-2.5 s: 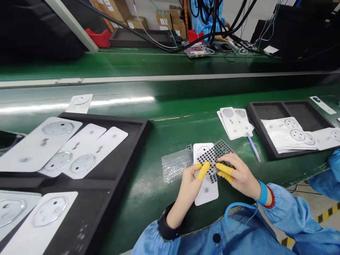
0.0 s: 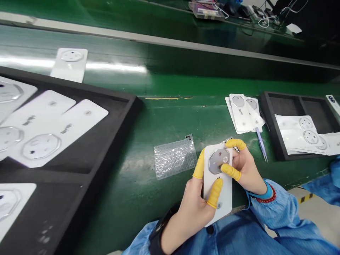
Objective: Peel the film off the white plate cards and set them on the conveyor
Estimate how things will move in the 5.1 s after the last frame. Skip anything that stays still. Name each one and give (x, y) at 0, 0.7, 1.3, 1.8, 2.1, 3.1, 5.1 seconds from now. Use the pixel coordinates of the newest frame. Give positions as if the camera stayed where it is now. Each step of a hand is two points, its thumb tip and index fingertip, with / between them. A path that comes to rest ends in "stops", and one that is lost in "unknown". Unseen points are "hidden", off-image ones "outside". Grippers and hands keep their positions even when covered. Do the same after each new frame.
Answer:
white plate card: (218, 183) (221, 188) (219, 187) (213, 191) (152, 170) (190, 177) (141, 166)
clear plastic film sheet: (175, 157) (175, 157) (175, 157) (175, 157) (185, 155) (200, 189) (182, 166)
left hand: (219, 182)/(205, 150) (221, 187)/(208, 153) (221, 190)/(209, 154) (216, 173)/(209, 155) (145, 152)/(117, 136) (194, 160)/(195, 163) (145, 150)/(145, 153)
right hand: (223, 167)/(228, 148) (223, 168)/(226, 148) (223, 173)/(226, 150) (225, 167)/(220, 148) (194, 145)/(191, 135) (196, 159)/(190, 162) (204, 163)/(191, 167)

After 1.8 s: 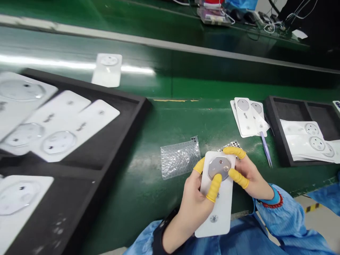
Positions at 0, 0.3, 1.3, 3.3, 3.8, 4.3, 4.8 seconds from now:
white plate card: (217, 193) (158, 169) (194, 179) (147, 165) (195, 193) (218, 201) (226, 231)
clear plastic film sheet: (181, 158) (188, 156) (204, 192) (184, 168) (179, 167) stops
left hand: (220, 175)/(213, 158) (153, 152)/(126, 135) (199, 162)/(199, 164) (151, 150)/(150, 153) (192, 187)/(164, 156) (213, 207)/(215, 199) (222, 217)/(226, 222)
right hand: (229, 169)/(224, 151) (198, 147)/(195, 137) (200, 161)/(194, 164) (206, 165)/(194, 169) (209, 174)/(207, 178) (216, 190)/(215, 191) (220, 203)/(227, 169)

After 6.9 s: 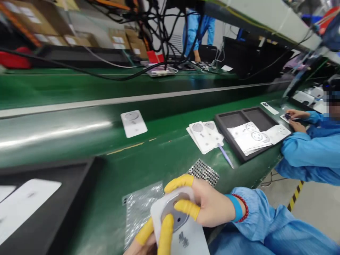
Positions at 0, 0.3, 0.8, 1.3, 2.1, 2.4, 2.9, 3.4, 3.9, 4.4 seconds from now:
white plate card: (181, 234) (237, 139) (251, 141) stops
white plate card: (133, 123) (133, 123) (133, 123) (133, 123) (133, 123) (133, 123) (159, 118) (174, 140) (198, 178) (200, 183)
sheet of black dot stickers: (202, 176) (202, 176) (196, 185) (187, 184) (180, 184) (181, 185) (173, 193) (171, 189) stops
right hand: (173, 211)/(163, 196) (247, 129)/(248, 123) (200, 193)/(196, 179) (195, 198)/(184, 189) (184, 198)/(181, 206) (183, 196)/(182, 201) (186, 194)/(182, 198) (202, 155)/(199, 155) (198, 166)/(197, 165) (197, 172)/(202, 153)

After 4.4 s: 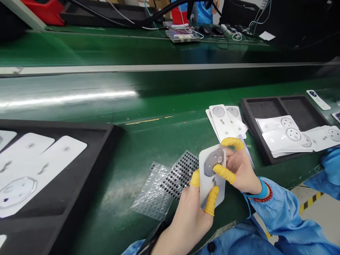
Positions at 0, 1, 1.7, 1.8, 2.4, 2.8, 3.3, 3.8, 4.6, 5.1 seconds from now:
white plate card: (212, 177) (210, 180) (201, 192) (199, 197) (144, 208) (194, 206) (196, 210) (191, 206) (192, 201) (194, 203)
sheet of black dot stickers: (182, 176) (182, 176) (182, 176) (182, 176) (198, 175) (200, 174) (200, 178) (200, 172) (208, 157) (208, 157)
left hand: (211, 189)/(207, 171) (214, 182)/(209, 164) (212, 179)/(208, 165) (212, 178)/(208, 167) (162, 167)/(162, 176) (198, 174)/(201, 178) (201, 180)/(201, 184) (194, 174)/(193, 175) (200, 192)/(200, 187) (198, 194)/(201, 193)
right hand: (215, 172)/(222, 147) (215, 167)/(218, 148) (215, 173)/(212, 159) (215, 173)/(212, 159) (213, 163)/(201, 161) (205, 168)/(199, 167) (201, 174)/(195, 177) (208, 169)/(200, 174) (195, 180)/(189, 181) (191, 180)/(198, 160)

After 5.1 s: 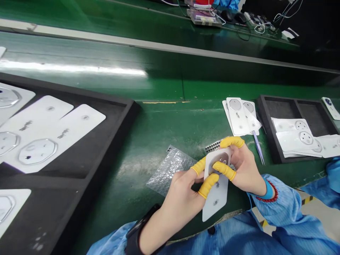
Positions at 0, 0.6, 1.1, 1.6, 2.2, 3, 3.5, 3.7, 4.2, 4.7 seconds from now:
white plate card: (216, 184) (214, 183) (215, 180) (300, 140) (305, 141) stops
white plate card: (238, 116) (238, 116) (238, 116) (238, 116) (238, 116) (238, 116) (238, 116) (239, 118) (228, 141) (221, 166)
sheet of black dot stickers: (214, 147) (214, 147) (214, 147) (214, 147) (218, 154) (217, 165) (229, 175) (241, 178) stops
left hand: (218, 178)/(221, 177) (220, 170)/(219, 168) unknown
right hand: (215, 163)/(220, 147) (221, 160)/(217, 152) (215, 163)/(210, 158) (318, 128)/(325, 127) (218, 171)/(212, 161) (205, 171)/(206, 171) (215, 169)/(214, 169) (228, 158)/(226, 158) (254, 137)/(254, 138) (227, 156)/(226, 158)

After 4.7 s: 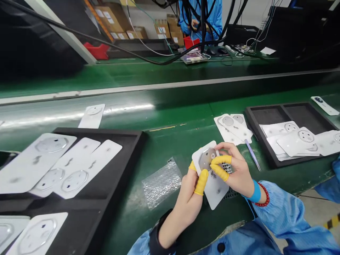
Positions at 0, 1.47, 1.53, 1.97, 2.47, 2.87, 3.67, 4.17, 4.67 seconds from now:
white plate card: (211, 175) (215, 188) (216, 189) (214, 189) (180, 174) (206, 180) (212, 188) (191, 182) (210, 184)
sheet of black dot stickers: (229, 181) hidden hidden hidden (222, 178) (224, 166) (214, 170) (214, 175) (220, 170)
left hand: (208, 171)/(209, 163) (208, 177)/(212, 161) (209, 178)/(213, 162) (213, 172)/(211, 164) (186, 160)/(186, 157) (210, 165)/(210, 173) (212, 168)/(215, 171) (197, 164)/(195, 164) (207, 180)/(207, 173)
right hand: (214, 165)/(213, 167) (214, 178)/(216, 150) (215, 178)/(214, 151) (215, 171)/(213, 146) (229, 168)/(224, 167) (227, 169)/(221, 158) (217, 168)/(209, 167) (215, 171)/(212, 174) (210, 167)/(207, 168)

